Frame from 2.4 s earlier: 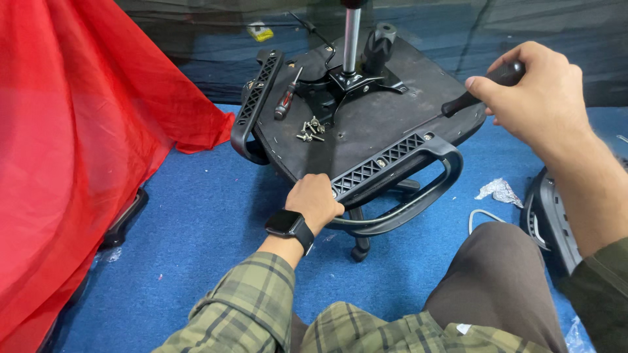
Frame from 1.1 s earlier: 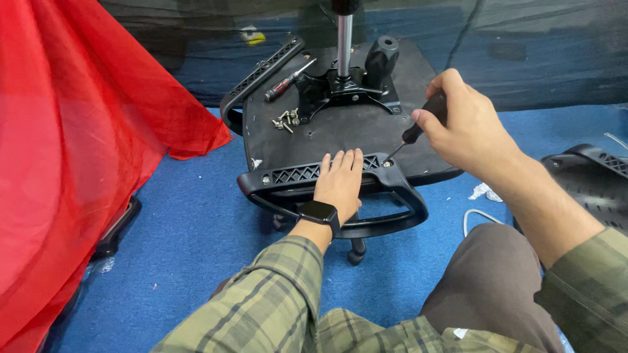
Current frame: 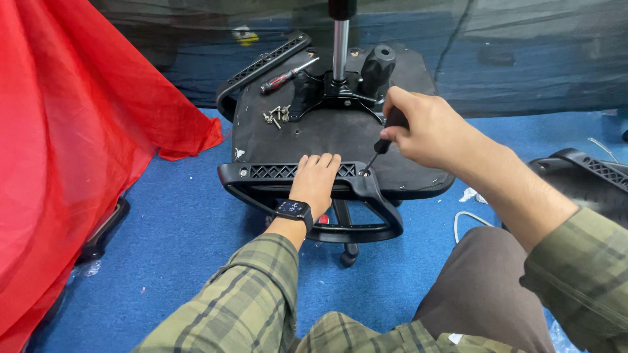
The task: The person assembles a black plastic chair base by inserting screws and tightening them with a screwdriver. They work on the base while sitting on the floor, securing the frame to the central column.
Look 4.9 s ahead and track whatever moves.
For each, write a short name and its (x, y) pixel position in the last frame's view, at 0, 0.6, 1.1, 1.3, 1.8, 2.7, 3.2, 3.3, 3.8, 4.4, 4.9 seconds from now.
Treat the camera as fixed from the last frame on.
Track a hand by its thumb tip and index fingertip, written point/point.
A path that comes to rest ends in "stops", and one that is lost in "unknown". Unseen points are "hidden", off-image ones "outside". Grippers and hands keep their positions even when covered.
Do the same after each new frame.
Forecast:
left hand: (323, 189)/(338, 156) (327, 193)/(336, 155) (329, 169)/(333, 153) (337, 142)/(333, 150) (335, 135)/(337, 165) (341, 150)/(331, 170) (338, 178)/(329, 197) (335, 168)/(330, 191) (324, 163)/(320, 182) (335, 171)/(328, 185) (333, 173)/(323, 186)
right hand: (383, 132)/(390, 113) (370, 126)/(402, 115) (372, 141)/(385, 109) (378, 127)/(399, 121) (385, 119)/(417, 108) (370, 122)/(386, 113) (375, 110)/(405, 100) (371, 114)/(398, 100) (370, 116)/(389, 111) (373, 123)/(389, 114) (375, 121)/(388, 109)

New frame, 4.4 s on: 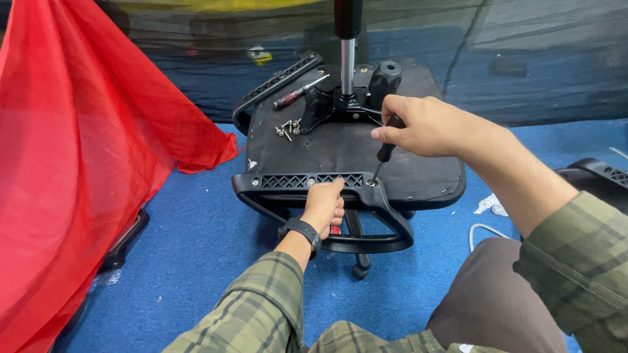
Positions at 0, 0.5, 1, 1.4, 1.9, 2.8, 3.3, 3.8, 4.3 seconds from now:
left hand: (342, 182)/(335, 195) (340, 183)/(331, 197) (353, 195)/(333, 209) (349, 196)/(338, 205) (356, 187)/(344, 212) (344, 182)/(346, 193) (347, 183)/(345, 195) stops
right hand: (377, 135)/(393, 126) (379, 134)/(391, 121) (382, 132)/(394, 120) (382, 131)/(394, 120) (381, 133)/(394, 121) (381, 149)/(366, 110) (369, 145)/(392, 113) (380, 129)/(396, 119) (372, 151)/(369, 138)

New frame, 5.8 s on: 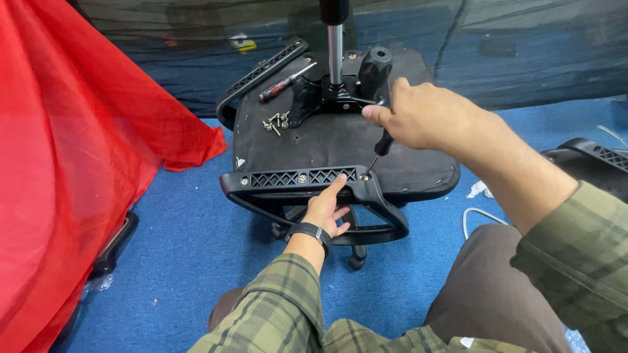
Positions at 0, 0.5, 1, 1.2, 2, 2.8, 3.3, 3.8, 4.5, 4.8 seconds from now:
right hand: (379, 113)/(410, 103) (376, 123)/(396, 120) (382, 140)/(379, 127) (371, 132)/(397, 106) (377, 117)/(401, 118) (366, 150)/(358, 105) (384, 121)/(417, 108) (382, 123)/(388, 118) (369, 116)/(411, 130) (368, 139)/(363, 119)

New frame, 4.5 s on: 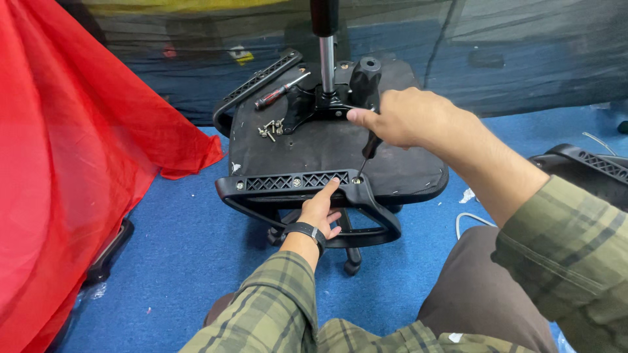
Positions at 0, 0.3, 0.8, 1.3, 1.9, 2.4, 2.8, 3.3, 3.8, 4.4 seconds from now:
right hand: (361, 120)/(402, 133) (360, 142)/(355, 123) (358, 126)/(391, 106) (369, 121)/(384, 121) (357, 117)/(389, 108) (357, 138)/(356, 133) (366, 127)/(376, 123) (377, 125)/(384, 122) (368, 117)/(392, 120) (366, 151)/(360, 126)

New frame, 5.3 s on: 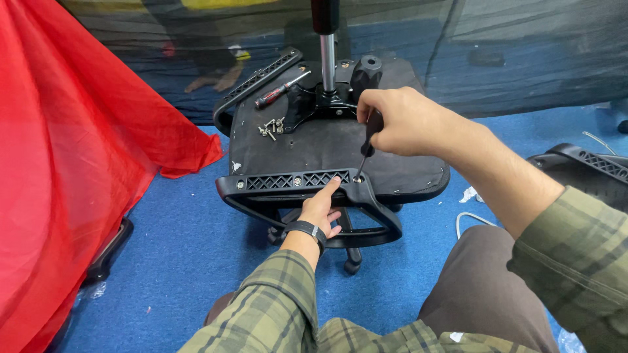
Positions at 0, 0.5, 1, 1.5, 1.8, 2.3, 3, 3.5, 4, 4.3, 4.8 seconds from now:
black-handled screwdriver: (371, 138) (371, 144) (365, 147) (369, 139) (369, 146) (367, 145) (364, 146) (367, 144) (407, 147) (412, 154) (427, 171)
left hand: (337, 178)/(334, 194) (337, 178)/(333, 194) (337, 178)/(333, 195) (336, 178)/(332, 194) (337, 178)/(332, 195) (337, 178)/(331, 195) (337, 179)/(332, 196) (337, 177)/(332, 200) (343, 179)/(331, 181) (349, 186)/(349, 176) (349, 186)/(349, 179)
right hand: (381, 137)/(367, 120) (373, 141)/(367, 128) (356, 140)/(358, 130) (369, 141)/(356, 118) (362, 137)/(370, 124) (350, 125)/(389, 122) (360, 144)/(372, 128) (360, 141)/(370, 123) (412, 138)/(418, 131) (424, 146)/(427, 141) (451, 160)/(447, 161)

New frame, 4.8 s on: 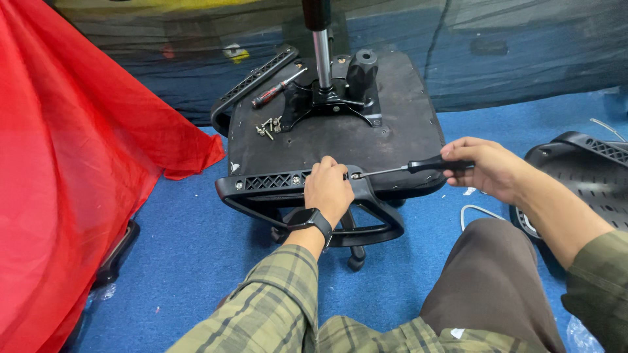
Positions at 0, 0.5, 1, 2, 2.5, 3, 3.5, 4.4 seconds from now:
black-handled screwdriver: (424, 165) (426, 183) (431, 173) (353, 177) (356, 174) (360, 173) stops
black plastic lattice armrest: (307, 193) (309, 195) (309, 194) (311, 196) (315, 192) stops
left hand: (346, 182)/(347, 175) (360, 179)/(354, 174) (359, 167)/(351, 167) (295, 202)/(291, 172) (295, 197)/(296, 174) (296, 195)/(296, 184) (302, 187)/(302, 173) (303, 184)/(307, 174)
right hand: (448, 153)/(444, 154) (445, 178)/(441, 180) (452, 173)/(441, 180) (358, 208)/(370, 174) (363, 202)/(375, 167) (367, 200)/(379, 168) stops

